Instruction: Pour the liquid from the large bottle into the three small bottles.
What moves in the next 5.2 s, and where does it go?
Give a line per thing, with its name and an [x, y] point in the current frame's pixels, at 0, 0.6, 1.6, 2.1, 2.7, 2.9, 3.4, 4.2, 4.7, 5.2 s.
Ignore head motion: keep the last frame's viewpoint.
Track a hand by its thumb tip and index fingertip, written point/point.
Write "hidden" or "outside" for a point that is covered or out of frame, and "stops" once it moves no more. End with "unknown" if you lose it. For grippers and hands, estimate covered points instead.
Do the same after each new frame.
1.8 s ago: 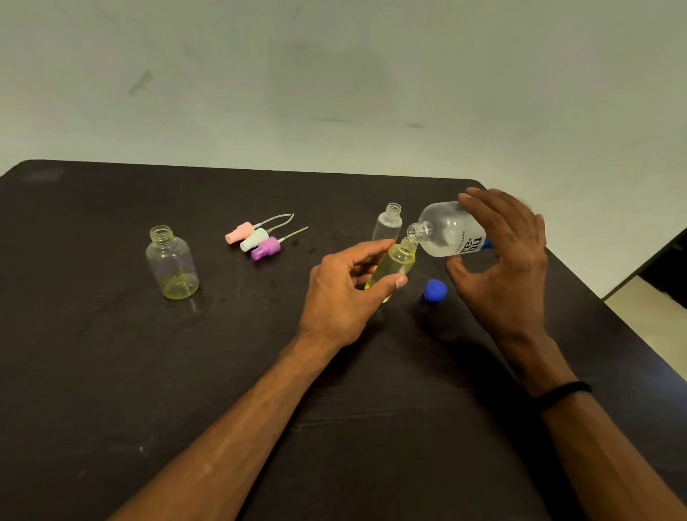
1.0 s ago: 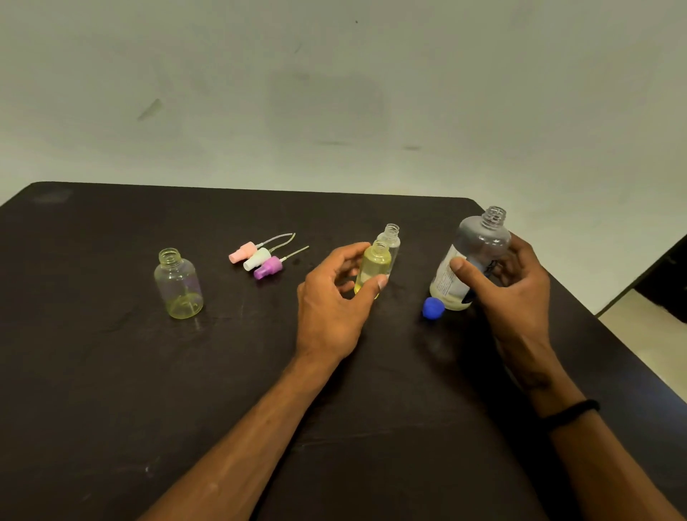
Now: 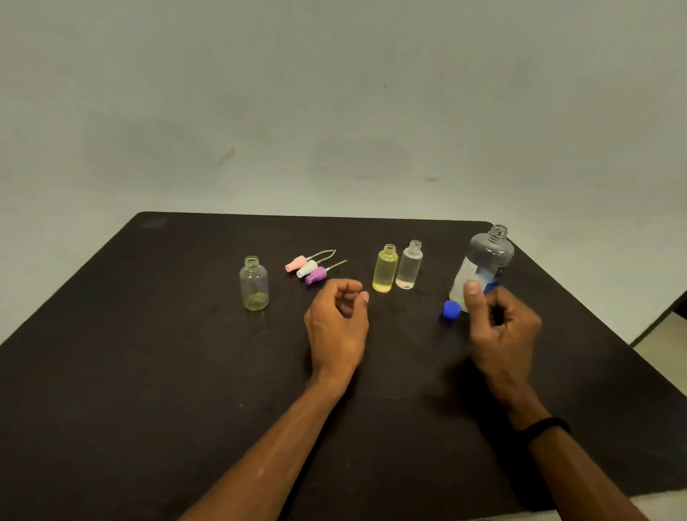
large clear bottle with blue label: [482, 269] [482, 269] [482, 269] [480, 266] [450, 272] [443, 276] [444, 274] [444, 269] stops
wide small bottle with purple label: [254, 285] [254, 285] [368, 306] [383, 310] [376, 304] [375, 305] [381, 308] stops
left hand: [364, 294]/[359, 286] [276, 292]/[232, 271] [372, 317]/[365, 282] [382, 322]/[383, 284] [378, 315]/[377, 280] [377, 316]/[376, 281] [380, 320]/[377, 283] stops
right hand: [476, 283]/[480, 323] [277, 294]/[289, 300] [471, 265]/[518, 272] [459, 261]/[499, 246] [426, 288]/[458, 245] [426, 297]/[447, 248] [432, 301]/[436, 249] [432, 297]/[431, 248] [433, 292]/[432, 247] [434, 291]/[430, 247]

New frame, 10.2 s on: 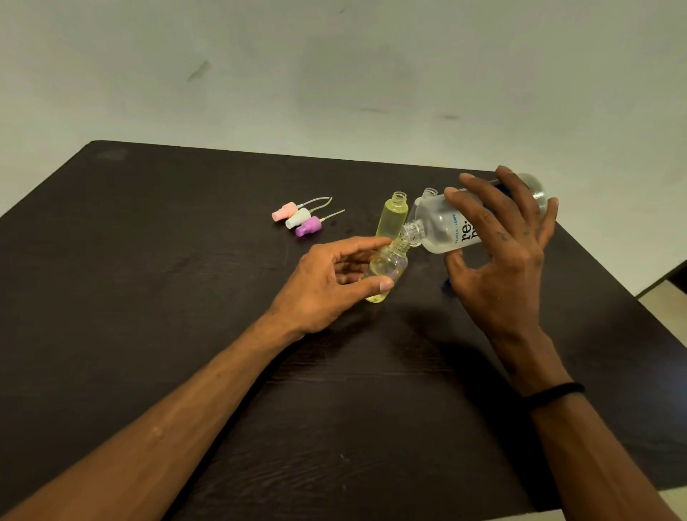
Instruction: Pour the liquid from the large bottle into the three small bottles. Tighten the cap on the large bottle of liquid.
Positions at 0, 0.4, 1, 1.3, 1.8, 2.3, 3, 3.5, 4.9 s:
large clear bottle with blue label: [472, 215] [472, 215] [472, 212] [471, 210] [473, 209] [473, 205] [471, 209] [455, 227] [416, 248]
wide small bottle with purple label: [386, 269] [387, 269] [386, 269] [386, 269] [385, 269] [385, 270] [385, 269] [378, 252] [364, 216]
left hand: [386, 285]/[382, 240] [387, 286]/[383, 240] [387, 285]/[383, 241] [386, 286]/[382, 240] [386, 285]/[382, 240] [389, 284]/[384, 239] [387, 283]/[383, 239] [381, 269]/[375, 223] [385, 226]/[365, 223]
right hand: [454, 243]/[454, 193] [454, 242]/[454, 193] [456, 240]/[453, 194] [456, 239]/[452, 193] [455, 237]/[451, 190] [462, 235]/[449, 189] [458, 237]/[447, 190] [433, 252]/[459, 191] [491, 216]/[483, 206]

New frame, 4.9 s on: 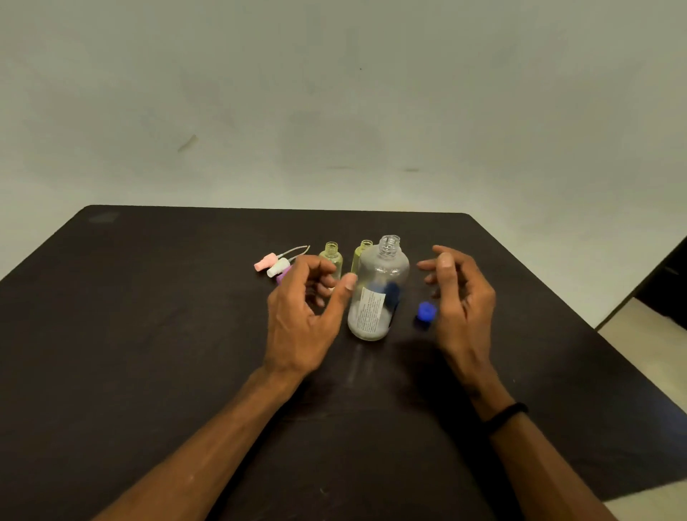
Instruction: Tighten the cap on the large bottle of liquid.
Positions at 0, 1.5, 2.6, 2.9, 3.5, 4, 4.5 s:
large clear bottle with blue label: [378, 291] [390, 320] [389, 326] [383, 323] [387, 326] [384, 325] [390, 330]
blue bottle cap: [426, 313] [437, 260] [416, 263] [421, 255] [420, 257] [419, 258] [427, 259]
left hand: [350, 274]/[334, 272] [393, 298]/[410, 320] [392, 294]/[406, 318] [380, 290]/[413, 320] [388, 294]/[406, 317] [382, 292]/[407, 319] [395, 304]/[405, 308]
right hand: [439, 260]/[434, 251] [451, 252]/[434, 253] [427, 258]/[421, 255] [458, 239]/[412, 234] [421, 258]/[411, 252] [431, 258]/[406, 238] [423, 267]/[416, 253]

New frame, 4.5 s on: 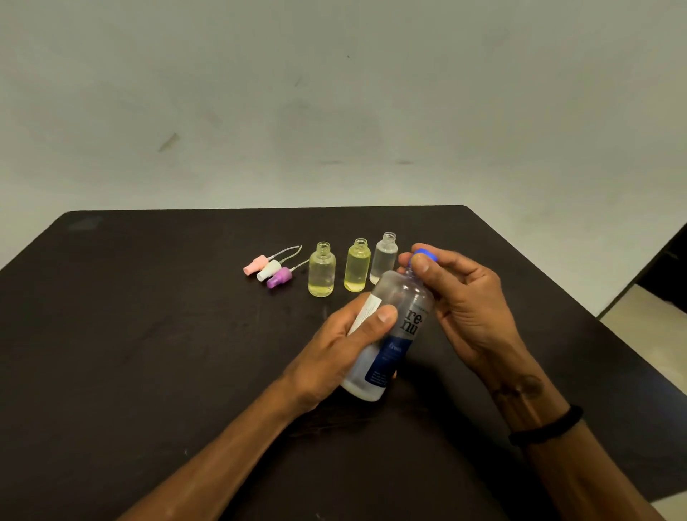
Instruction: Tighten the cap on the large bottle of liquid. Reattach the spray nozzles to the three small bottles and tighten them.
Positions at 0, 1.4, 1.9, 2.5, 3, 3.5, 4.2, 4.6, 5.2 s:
large clear bottle with blue label: [388, 333] [487, 276] [493, 273] stops
blue bottle cap: [424, 257] [514, 226] stops
purple spray nozzle: [280, 277] [280, 277] [280, 277] [270, 283] [288, 308] [311, 341] [369, 291] [379, 249] [386, 197]
left hand: [391, 308]/[403, 310] [477, 296]/[447, 246] [242, 283]/[237, 268] [242, 287]/[241, 258] [241, 284]/[241, 263] [244, 281]/[243, 262] [264, 284]/[261, 266] [336, 278]/[310, 252] [336, 270]/[319, 249]
right hand: [421, 267]/[413, 251] [502, 268]/[553, 247] [297, 303]/[302, 287] [258, 283]/[271, 271] [261, 317]/[276, 305] [300, 345]/[301, 317] [368, 305]/[371, 279] [388, 258]/[383, 240] [379, 204]/[394, 192]

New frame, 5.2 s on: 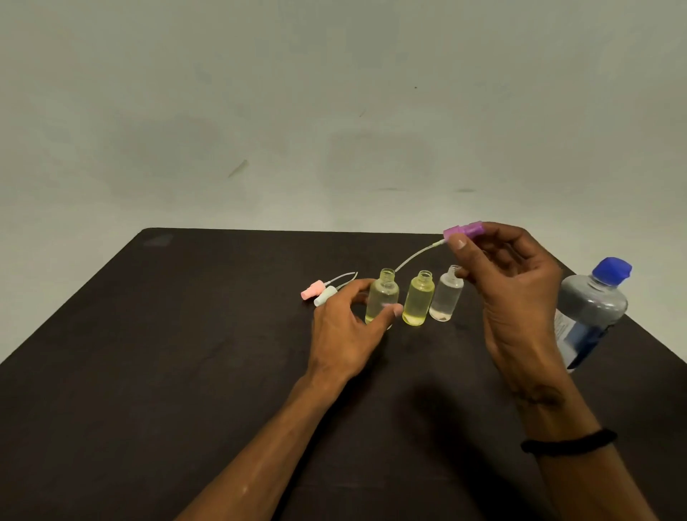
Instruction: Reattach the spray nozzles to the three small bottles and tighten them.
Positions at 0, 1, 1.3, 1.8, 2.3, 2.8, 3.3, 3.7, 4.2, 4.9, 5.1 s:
wide small bottle with purple label: [382, 299] [409, 315] [411, 319] [411, 322] [410, 321] [409, 319] [408, 319] [407, 320] [408, 321] [406, 320] [396, 315]
purple spray nozzle: [463, 232] [425, 265] [425, 269] [420, 273] [418, 271] [416, 272] [415, 272] [416, 271] [418, 273] [418, 274] [403, 269]
left hand: [401, 304]/[382, 280] [417, 314]/[413, 287] [415, 319]/[416, 293] [410, 315]/[422, 302] [408, 312]/[424, 304] [407, 311]/[424, 302] [405, 310]/[422, 304] [404, 310]/[423, 304] [403, 310]/[423, 309] [403, 312]/[418, 310] [398, 309]/[403, 296]
right hand: [458, 240]/[472, 226] [430, 275]/[429, 260] [424, 280]/[422, 262] [437, 281]/[425, 261] [438, 280]/[420, 265] [433, 279]/[418, 263] [436, 277]/[418, 264] [436, 276]/[419, 261] [437, 278]/[419, 267] [430, 286]/[421, 270] [416, 282]/[410, 261]

